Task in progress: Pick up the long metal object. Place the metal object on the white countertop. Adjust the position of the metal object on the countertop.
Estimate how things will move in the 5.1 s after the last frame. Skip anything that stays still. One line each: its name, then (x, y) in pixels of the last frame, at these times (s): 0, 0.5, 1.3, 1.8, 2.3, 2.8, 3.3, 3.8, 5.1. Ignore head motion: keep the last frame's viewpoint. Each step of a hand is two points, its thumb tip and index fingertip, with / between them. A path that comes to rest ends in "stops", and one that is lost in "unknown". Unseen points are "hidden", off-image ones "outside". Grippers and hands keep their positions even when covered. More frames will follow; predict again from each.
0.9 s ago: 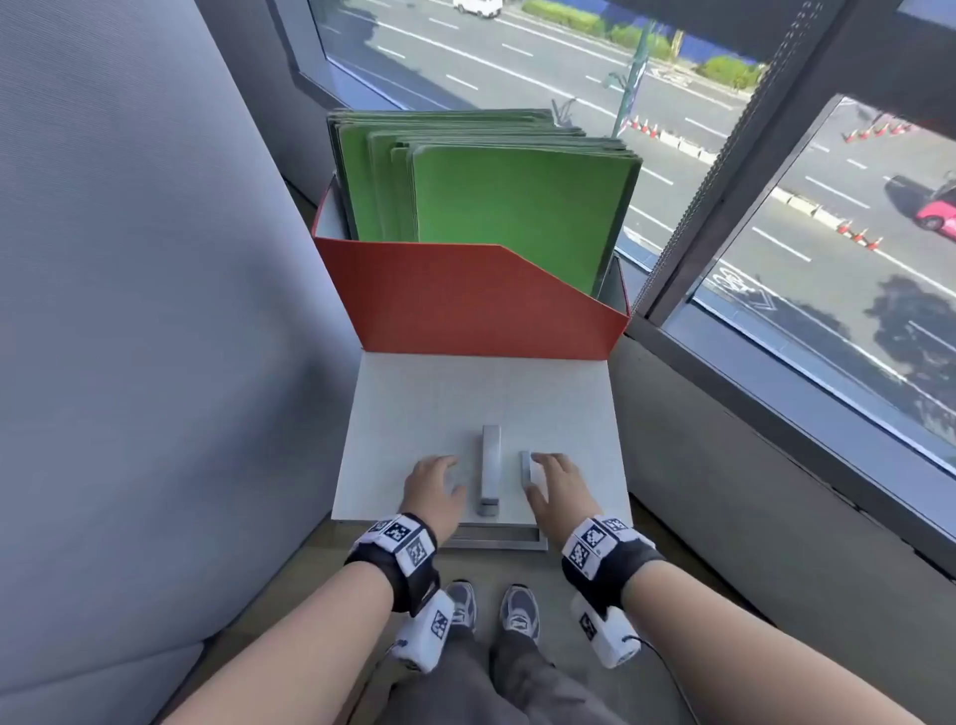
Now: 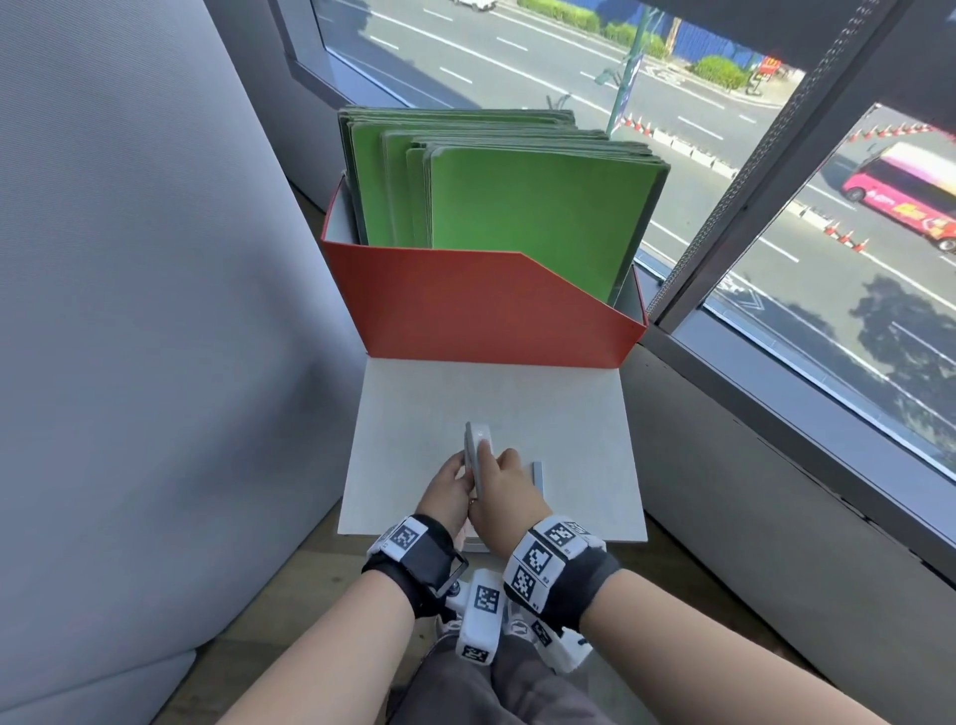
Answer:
white and metal stapler: (476, 456) (479, 459) (488, 446) (492, 451) (492, 447) (494, 448) (491, 451) (493, 448) (502, 463)
small strip of staples: (538, 477) (538, 477) (538, 477) (538, 476) (538, 476) (506, 445) (494, 458) hidden hidden
left hand: (481, 470)/(487, 451) (482, 480)/(489, 458) (478, 489)/(498, 459) (483, 490)/(499, 469) (483, 479)/(503, 460) (483, 477)/(503, 461) (483, 479)/(502, 465) (491, 472)/(507, 461) (495, 500)/(508, 484)
right hand: (485, 494)/(480, 442) (490, 491)/(489, 437) (478, 362)/(504, 373) (491, 350)/(511, 371) (539, 492)/(535, 459) (512, 444)/(517, 431) (502, 451)/(501, 438) (497, 469)/(494, 456) (510, 384)/(509, 387)

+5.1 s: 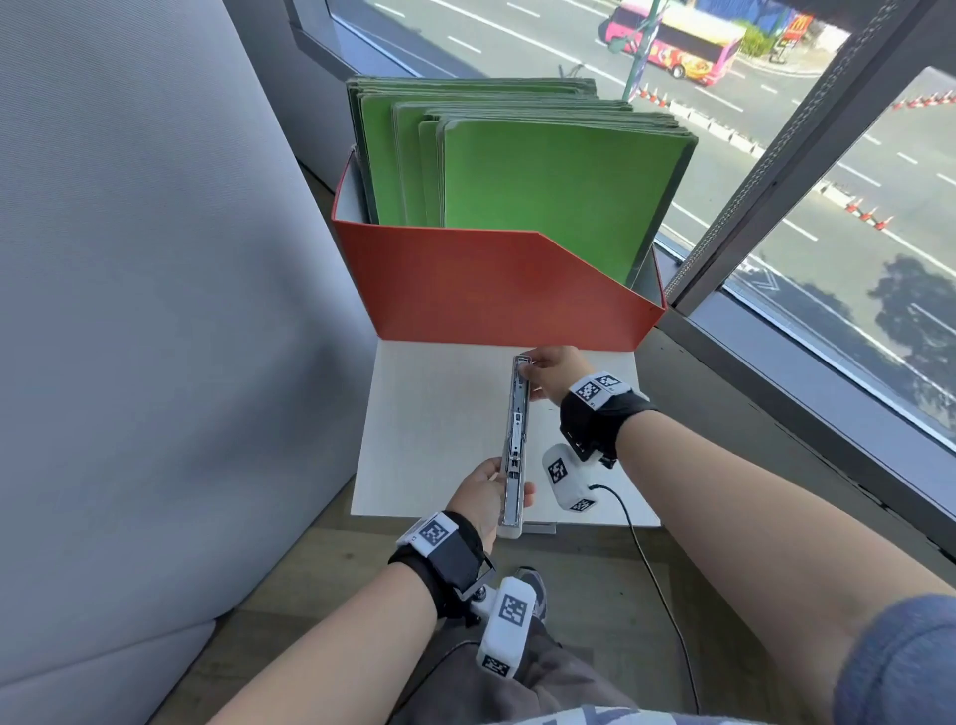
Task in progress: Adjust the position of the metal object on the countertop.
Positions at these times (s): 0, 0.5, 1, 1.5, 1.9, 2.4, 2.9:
white and metal stapler: (515, 447) (504, 449) (510, 453) (509, 456) (473, 424) (432, 365) (434, 363)
left hand: (507, 483)/(521, 468) (489, 470)/(512, 453) (512, 418)/(529, 441) (525, 452)/(525, 450) (480, 406)/(464, 406) (435, 368)/(427, 374) (436, 368)/(421, 370)
right hand: (524, 367)/(522, 370) (515, 400)/(510, 377) (513, 494)/(512, 473) (513, 482)/(516, 461) (475, 443)/(476, 424) (434, 394)/(431, 377) (440, 390)/(441, 373)

